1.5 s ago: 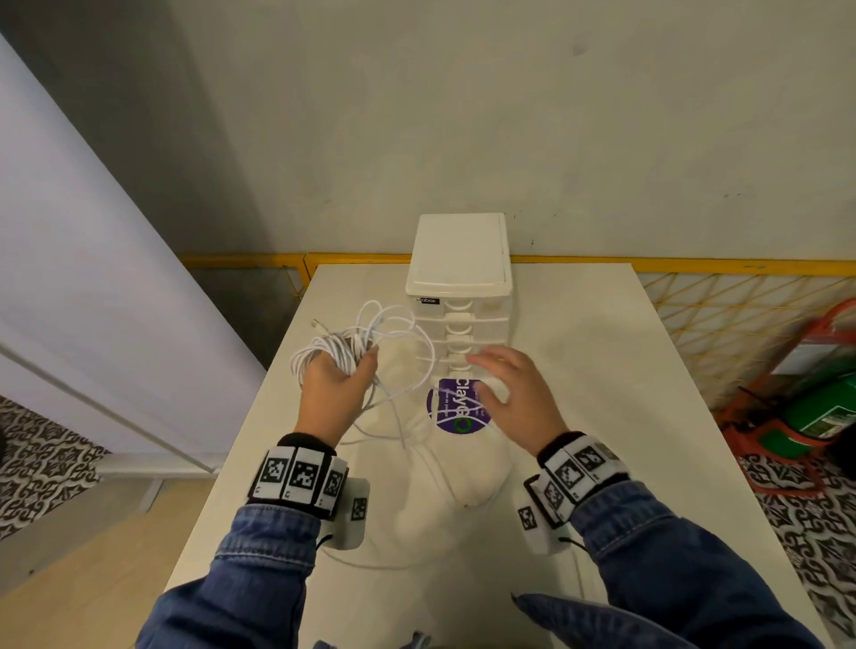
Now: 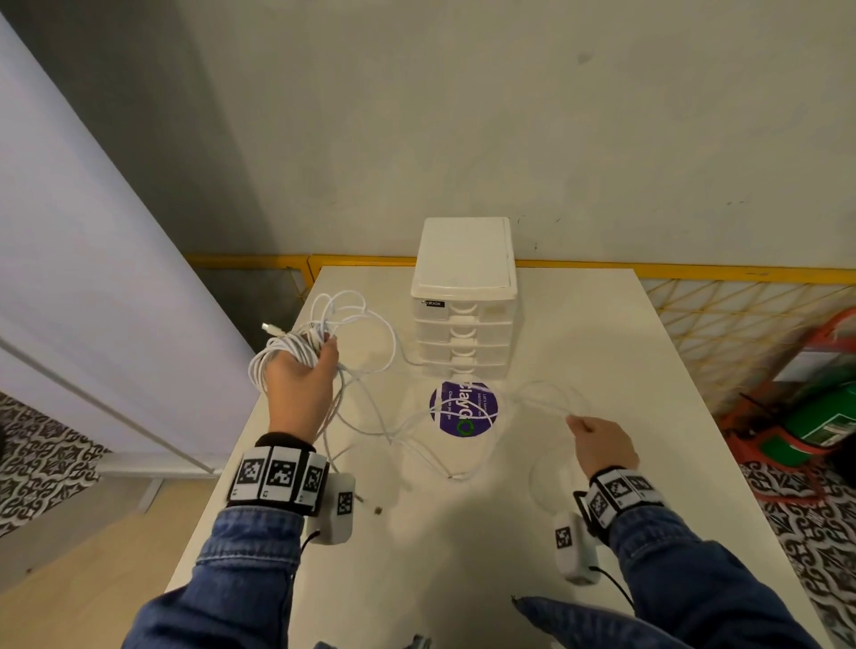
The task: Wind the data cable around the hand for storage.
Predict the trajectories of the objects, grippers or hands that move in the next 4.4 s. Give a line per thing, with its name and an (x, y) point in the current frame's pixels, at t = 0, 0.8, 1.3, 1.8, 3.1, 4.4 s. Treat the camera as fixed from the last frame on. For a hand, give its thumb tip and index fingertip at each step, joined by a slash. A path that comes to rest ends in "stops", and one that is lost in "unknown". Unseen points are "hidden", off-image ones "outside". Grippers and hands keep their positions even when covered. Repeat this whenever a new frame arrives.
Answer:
white data cable bundle: (314, 348) (343, 349) (383, 363) (387, 373) (403, 370) (352, 355)
left hand: (331, 339)/(332, 366) (364, 345)/(356, 369) (418, 354)/(418, 371) (435, 400)/(415, 404) (436, 393)/(444, 383) (396, 367)/(378, 374)
right hand: (573, 416)/(571, 428) (532, 392)/(529, 394) (454, 387)/(455, 392) (536, 349)/(525, 342) (448, 381)/(467, 364) (505, 369)/(494, 363)

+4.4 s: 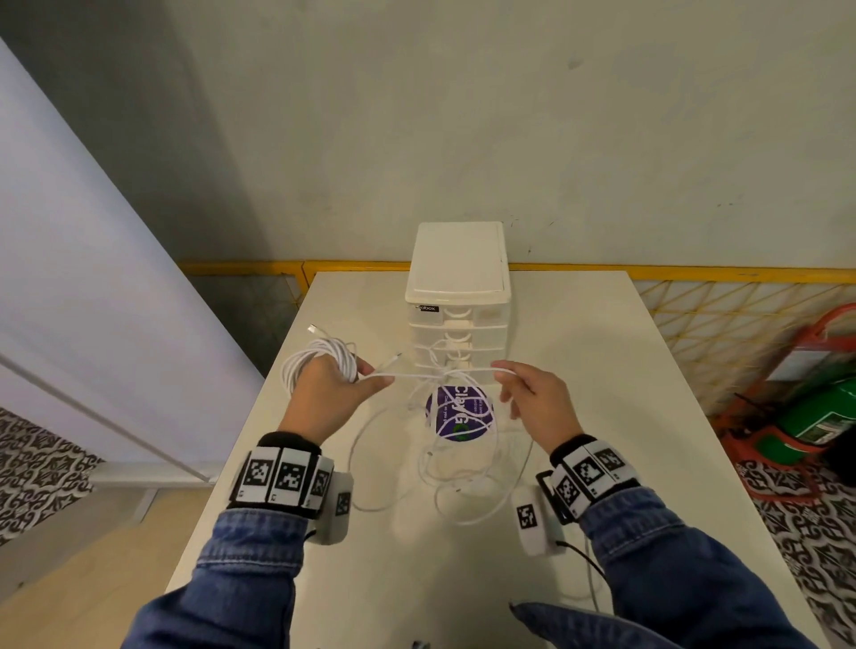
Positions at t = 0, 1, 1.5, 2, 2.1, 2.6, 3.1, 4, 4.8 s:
white data cable bundle: (346, 361) (369, 360) (351, 359) (370, 370) (382, 374) (393, 381) (406, 388) (379, 367) (354, 359)
left hand: (390, 372)/(372, 380) (397, 350)/(419, 379) (393, 351)/(400, 362) (409, 383)/(409, 390) (422, 386)/(421, 389) (429, 386)/(430, 397) (454, 402)/(445, 407) (401, 375)/(391, 375) (362, 361)/(364, 367)
right hand: (499, 373)/(489, 367) (481, 360)/(472, 343) (474, 383)/(474, 382) (477, 371)/(470, 359) (466, 374)/(460, 362) (472, 377)/(455, 353) (460, 384)/(456, 350) (459, 389)/(454, 389) (477, 374)/(468, 369)

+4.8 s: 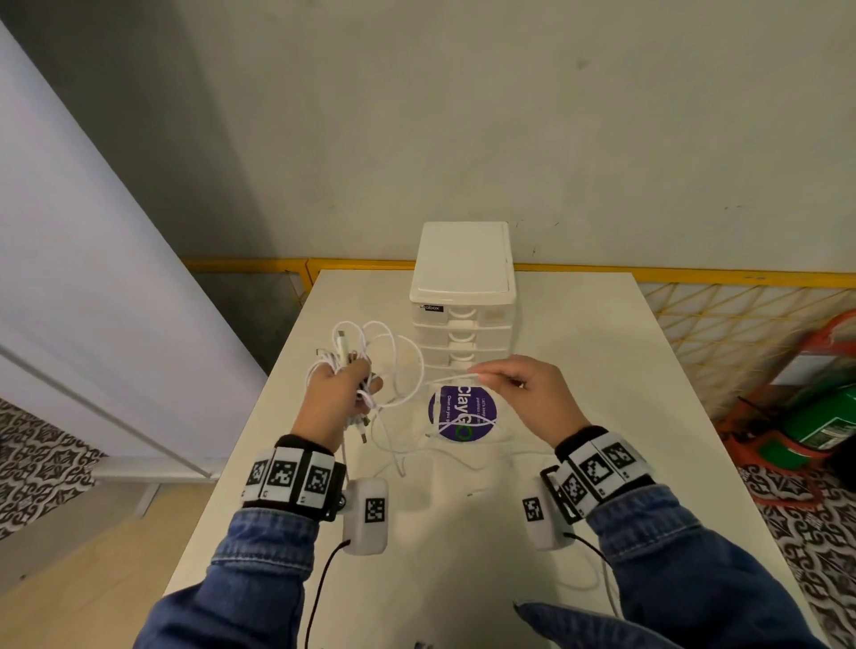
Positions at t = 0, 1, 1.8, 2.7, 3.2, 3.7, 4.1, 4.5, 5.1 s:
white data cable bundle: (358, 359) (294, 336) (332, 342) (379, 366) (394, 364) (394, 374) (377, 352) (381, 366) (332, 349)
left hand: (366, 361)/(369, 367) (302, 335)/(304, 332) (355, 341)/(362, 348) (418, 373)/(412, 386) (418, 370)/(423, 370) (433, 400)/(414, 392) (416, 364)/(401, 375) (424, 377)/(380, 398) (362, 334)/(368, 377)
right hand: (482, 375)/(472, 370) (619, 431)/(627, 420) (508, 397)/(529, 368) (520, 355)/(520, 341) (435, 392)/(441, 404) (455, 406)/(451, 404) (483, 376)/(457, 354) (515, 382)/(479, 368) (527, 383)/(499, 374)

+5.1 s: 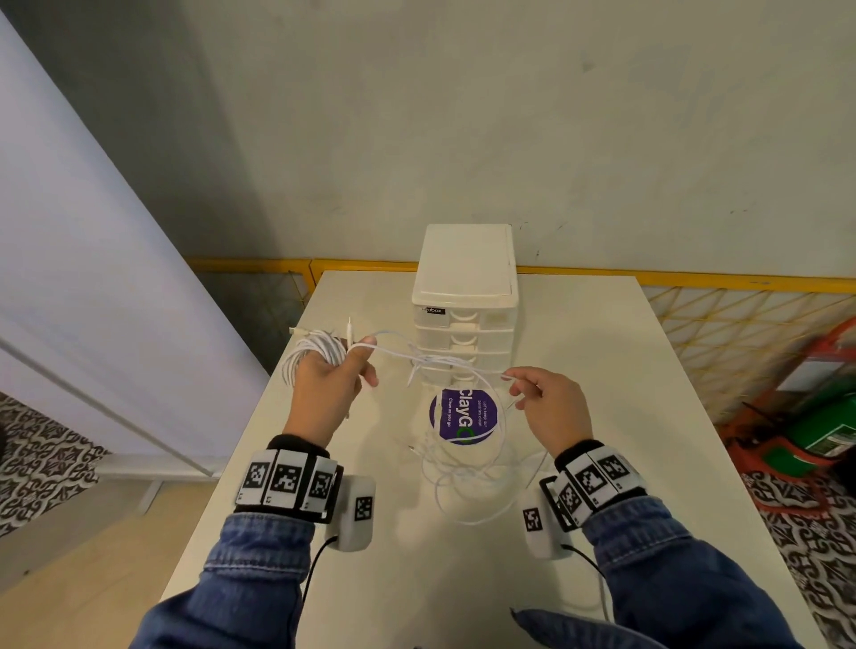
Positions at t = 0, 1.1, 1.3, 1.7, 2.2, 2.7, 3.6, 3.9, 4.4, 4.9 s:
white data cable bundle: (333, 351) (374, 354) (379, 354) (378, 351) (367, 349) (356, 347) (397, 359) (337, 348) (357, 348) (307, 357)
left hand: (363, 336)/(369, 380) (401, 336)/(406, 379) (398, 330)/(417, 379) (402, 327)/(422, 373) (393, 323)/(405, 366) (381, 327)/(383, 361) (429, 346)/(424, 388) (360, 329)/(364, 356) (382, 331)/(391, 353) (332, 333)/(339, 356)
right hand: (528, 387)/(501, 378) (443, 364)/(441, 369) (457, 363)/(448, 365) (436, 392)/(444, 380) (453, 384)/(448, 373) (514, 358)/(505, 357) (450, 376)/(451, 385) (525, 357)/(516, 368) (534, 363)/(539, 323) (537, 349)/(530, 351)

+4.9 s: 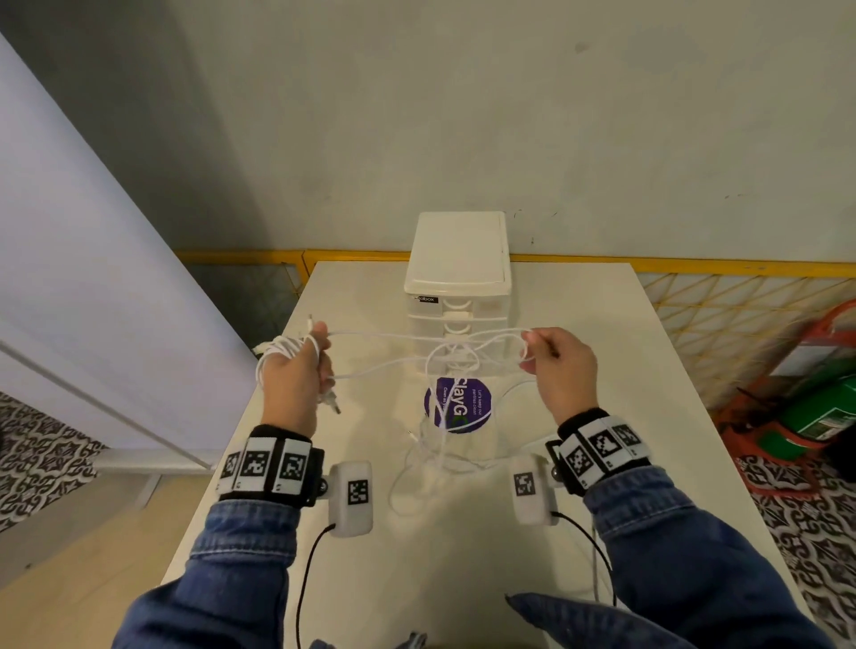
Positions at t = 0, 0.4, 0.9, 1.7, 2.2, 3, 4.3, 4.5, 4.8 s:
white data cable bundle: (297, 347) (264, 335) (396, 371) (344, 352) (376, 359) (381, 368) (377, 352) (379, 345) (266, 275)
left hand: (322, 323)/(329, 346) (288, 312)/(294, 327) (439, 376)/(414, 408) (379, 351)/(363, 386) (407, 358)/(409, 385) (406, 373)/(404, 395) (405, 351)/(399, 382) (414, 343)/(407, 375) (294, 271)/(305, 286)
right hand: (530, 336)/(523, 338) (573, 366)/(557, 358) (481, 338)/(468, 341) (504, 338)/(501, 333) (423, 397)/(430, 388) (555, 377)/(543, 318) (469, 374)/(457, 367) (427, 380)/(431, 378) (503, 290)/(490, 282)

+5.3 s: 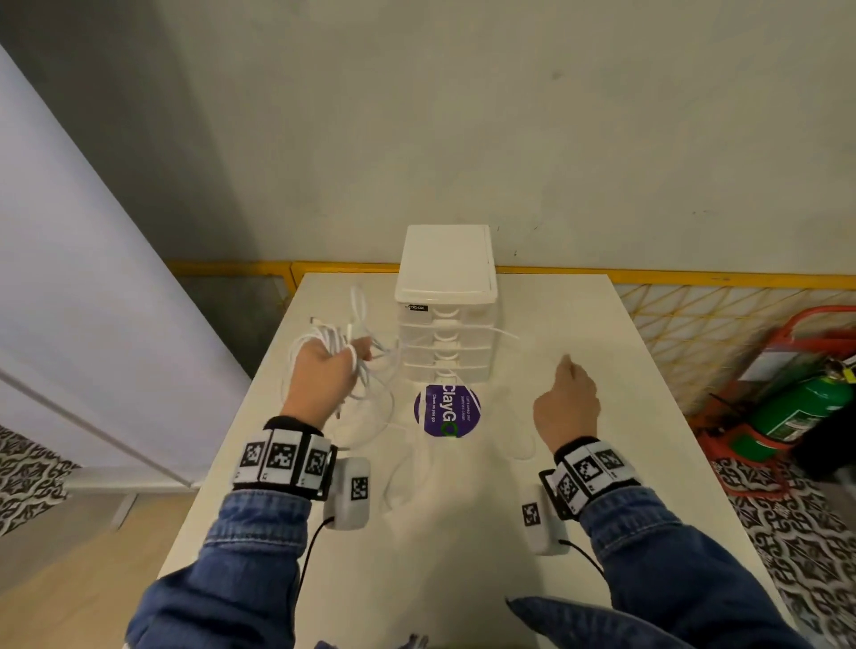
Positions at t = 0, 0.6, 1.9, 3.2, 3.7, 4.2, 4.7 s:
white data cable bundle: (340, 339) (347, 350) (343, 332) (413, 355) (340, 341) (390, 358) (426, 350)
left hand: (366, 341)/(366, 367) (372, 351)/(372, 373) (372, 329)/(372, 352) (448, 349)/(423, 386) (380, 332)/(363, 354) (434, 364)/(410, 382) (444, 336)/(444, 365)
right hand: (552, 396)/(563, 360) (541, 389)/(539, 398) (586, 426)/(583, 402) (449, 389)/(453, 347) (578, 393)/(574, 384) (470, 384)/(462, 383) (476, 370)/(450, 393)

